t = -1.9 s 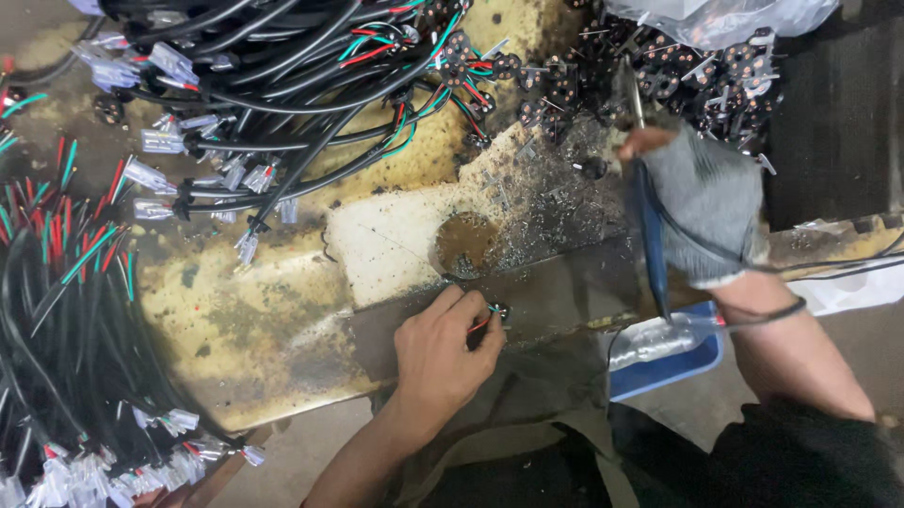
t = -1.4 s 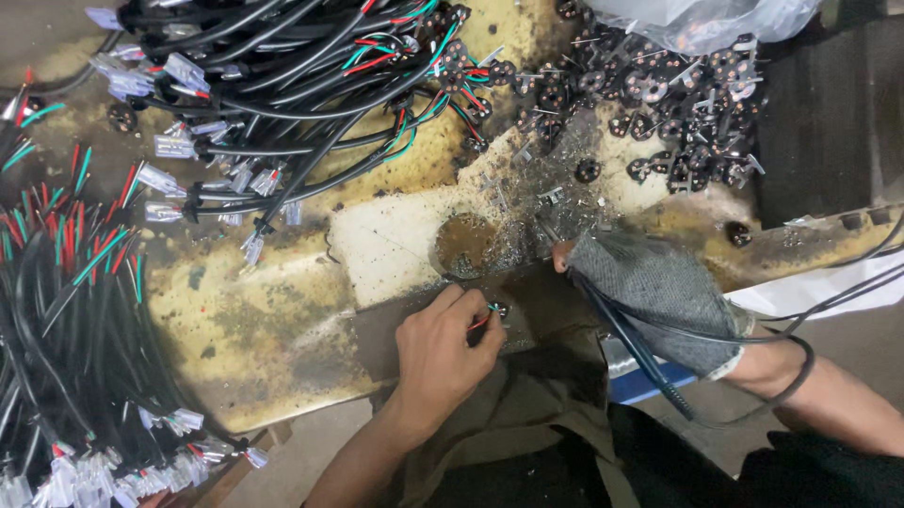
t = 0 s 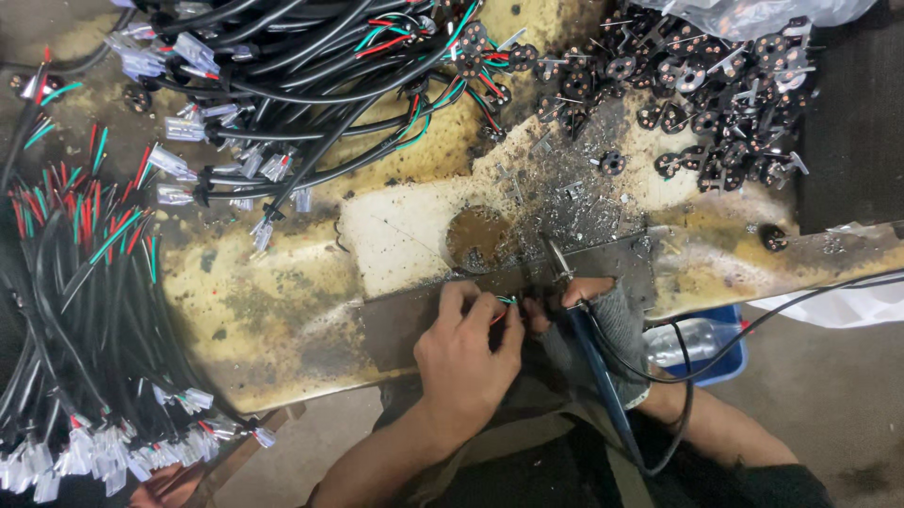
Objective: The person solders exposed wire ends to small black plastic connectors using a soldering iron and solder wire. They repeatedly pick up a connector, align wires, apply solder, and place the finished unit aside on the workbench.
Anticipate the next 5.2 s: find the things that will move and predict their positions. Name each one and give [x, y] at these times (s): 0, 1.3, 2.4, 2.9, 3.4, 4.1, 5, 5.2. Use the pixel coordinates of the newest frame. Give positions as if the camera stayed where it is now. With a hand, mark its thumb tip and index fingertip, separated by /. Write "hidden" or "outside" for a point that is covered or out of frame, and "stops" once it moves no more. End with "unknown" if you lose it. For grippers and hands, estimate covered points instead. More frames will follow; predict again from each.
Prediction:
blue-handled soldering iron: [593, 356] [583, 342] [618, 335] [605, 346] [606, 342] [610, 353] [603, 415] [619, 410]
black cable with red and green wires: [489, 336] [347, 134] stops
black cable with red and green wires: hidden [36, 304] [473, 345] [469, 341] [468, 358] [443, 303] [480, 355] [483, 353]
small round black connector: [514, 302] [492, 45] stops
small round black connector: [538, 296] [519, 292] [513, 300] [513, 300] [513, 300] [517, 301] [512, 316] [512, 316]
left hand: [512, 312]/[497, 311] [32, 368]/outside [500, 333]/[503, 313] [498, 319]/[485, 315] [508, 337]/[502, 326] [461, 270]/[452, 264] [506, 333]/[501, 324] [508, 334]/[503, 322]
right hand: [536, 310]/[565, 300] [531, 298]/[559, 295] [535, 312]/[572, 283] [531, 317]/[563, 295] [529, 313]/[568, 293] [580, 290]/[549, 301] [560, 366]/[565, 361] [569, 349]/[571, 353]

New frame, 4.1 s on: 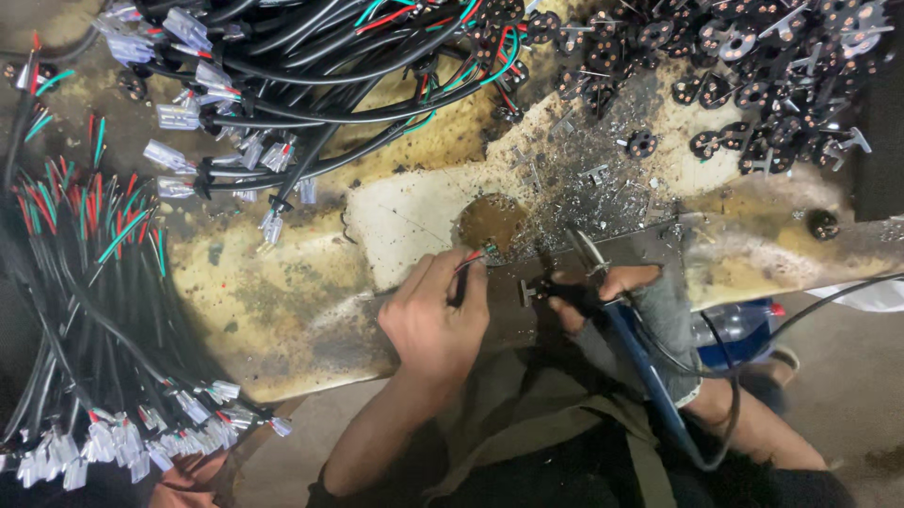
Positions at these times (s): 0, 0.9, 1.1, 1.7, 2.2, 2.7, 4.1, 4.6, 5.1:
blue-handled soldering iron: [633, 343] [623, 403] [640, 400] [626, 403] [649, 400] [663, 386] [618, 340] [626, 344] [591, 366]
black cable with red and green wires: [456, 294] [495, 346] [498, 345] [503, 342] [504, 340] [505, 337] [483, 338] [472, 297] [484, 353]
small round black connector: [534, 291] [529, 308] [529, 308] [529, 308] [529, 308] [529, 308] [523, 305] [523, 309] [518, 304]
left hand: [475, 259]/[465, 253] [523, 324]/[517, 315] [525, 324]/[519, 313] [527, 321]/[519, 312] [527, 319]/[517, 312] [527, 315]/[517, 312] [513, 311]/[508, 307] [504, 273]/[489, 287] [520, 317]/[519, 315]
right hand: [602, 276]/[568, 287] [579, 353]/[584, 348] [588, 336]/[590, 339] [588, 358]/[596, 374] [600, 335]/[601, 346] [602, 335]/[611, 348] [542, 307]/[580, 285] [543, 315]/[591, 286] [555, 336]/[553, 306]

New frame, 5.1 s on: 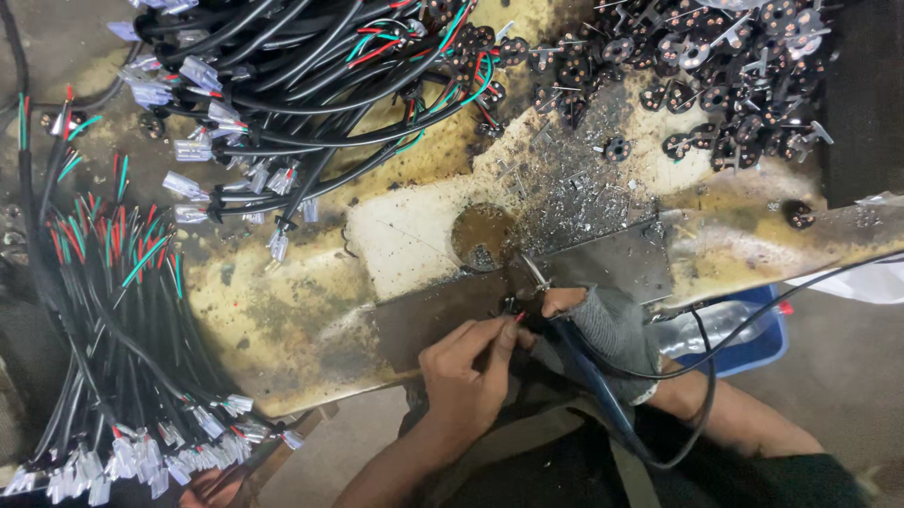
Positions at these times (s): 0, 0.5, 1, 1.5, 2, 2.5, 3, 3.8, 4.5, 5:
blue-handled soldering iron: [586, 364] [591, 362] [657, 393] [649, 399] [650, 399] [657, 379] [681, 335] [619, 340] [652, 272] [620, 342]
black cable with red and green wires: [483, 357] [485, 339] [498, 345] [497, 344] [496, 343] [495, 342] [495, 341] [495, 340] [506, 333] [507, 334]
small round black connector: hidden hidden hidden hidden hidden hidden hidden hidden [589, 252] [549, 289]
right hand: [551, 338]/[546, 308] [554, 319]/[544, 314] [585, 344]/[585, 365] [585, 344]/[593, 364] [588, 343]/[592, 362] [591, 333]/[590, 340] [593, 323]/[593, 296] [614, 306]/[572, 259] [595, 244]/[630, 196] [546, 302]/[580, 284]

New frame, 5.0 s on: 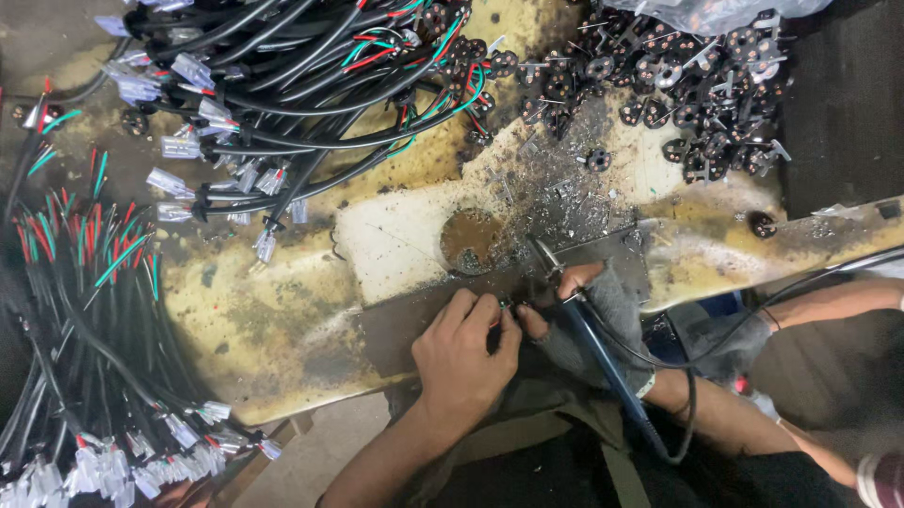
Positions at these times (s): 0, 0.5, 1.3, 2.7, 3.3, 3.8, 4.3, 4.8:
blue-handled soldering iron: [599, 347] [587, 344] [587, 338] [614, 332] [612, 334] [601, 344] [601, 352] [567, 363]
black cable with red and green wires: [492, 339] [376, 313] [337, 169] stops
black cable with red and green wires: hidden hidden [247, 359] [474, 341] [475, 354] [464, 353] [446, 303] [448, 345]
small round black connector: [507, 303] [461, 256] [470, 52] stops
small round black connector: [534, 294] [521, 295] [500, 291] [498, 294] [498, 294] [498, 294] [498, 294] [499, 307]
left hand: [505, 318]/[491, 321] [399, 296]/[387, 277] [261, 350]/[259, 331] [507, 319]/[502, 311] [497, 322]/[489, 306] [498, 329]/[492, 317] [463, 276]/[456, 269] [482, 329]/[474, 323]
right hand: [528, 309]/[561, 291] [518, 306]/[553, 283] [531, 309]/[546, 296] [534, 301]/[581, 277] [532, 306]/[573, 278] [520, 315]/[542, 309] [531, 321]/[563, 295] [517, 346]/[518, 327]

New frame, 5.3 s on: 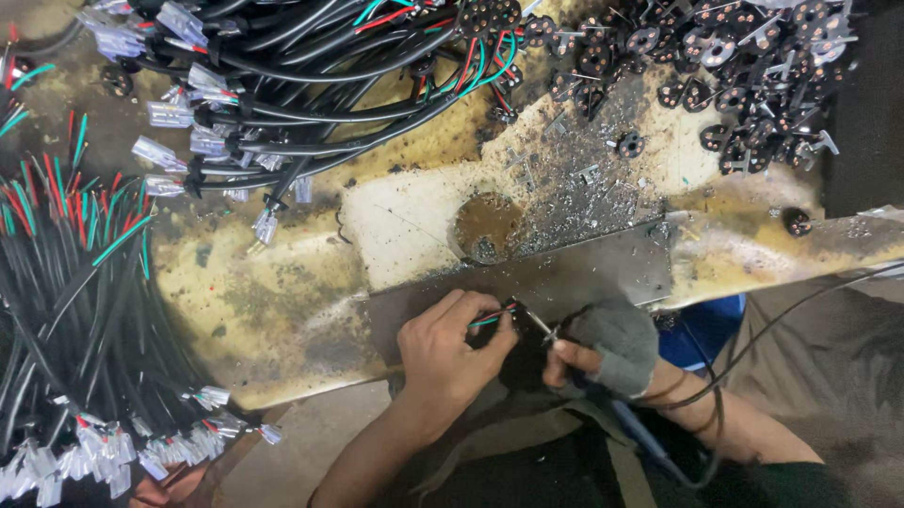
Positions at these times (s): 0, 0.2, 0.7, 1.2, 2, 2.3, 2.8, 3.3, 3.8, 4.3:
blue-handled soldering iron: [603, 395] [638, 383] [642, 382] [613, 397] [636, 391] [631, 387] [636, 391] [597, 389] [582, 383] [583, 384]
right hand: [558, 345]/[566, 372] [568, 317]/[572, 337] [571, 346]/[579, 339] [549, 349]/[558, 361] [566, 336]/[572, 356] [565, 340]/[572, 357] [567, 337]/[573, 355] [553, 352]/[556, 334] [546, 354]/[551, 342] [556, 369]/[536, 347]

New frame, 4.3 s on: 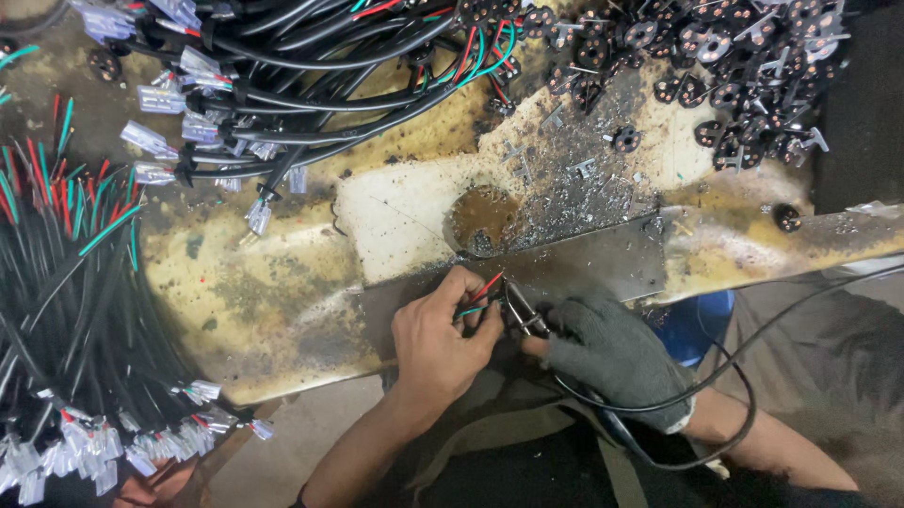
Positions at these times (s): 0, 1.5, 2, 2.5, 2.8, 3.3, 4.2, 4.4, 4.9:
blue-handled soldering iron: [576, 378] [598, 342] [596, 356] [580, 356] [583, 356] [619, 390] [629, 381] [626, 389] [606, 389]
black cable with red and green wires: [460, 320] [445, 303] [459, 316] [462, 351] [481, 340] [489, 337] stops
small round black connector: [503, 305] [490, 287] [495, 309] [498, 310] [502, 301] [506, 305] [506, 298] stops
left hand: [495, 305]/[479, 299] [468, 266]/[463, 276] [484, 288]/[473, 297] [510, 340]/[507, 342] [496, 321]/[488, 318] [503, 313]/[491, 312] stops
right hand: [549, 364]/[530, 341] [516, 304]/[538, 292] [529, 346]/[536, 318] [544, 343]/[541, 311] [549, 312]/[535, 310] [555, 336]/[557, 338] [569, 328]/[570, 342] [567, 341]/[567, 353] [563, 345]/[570, 367]

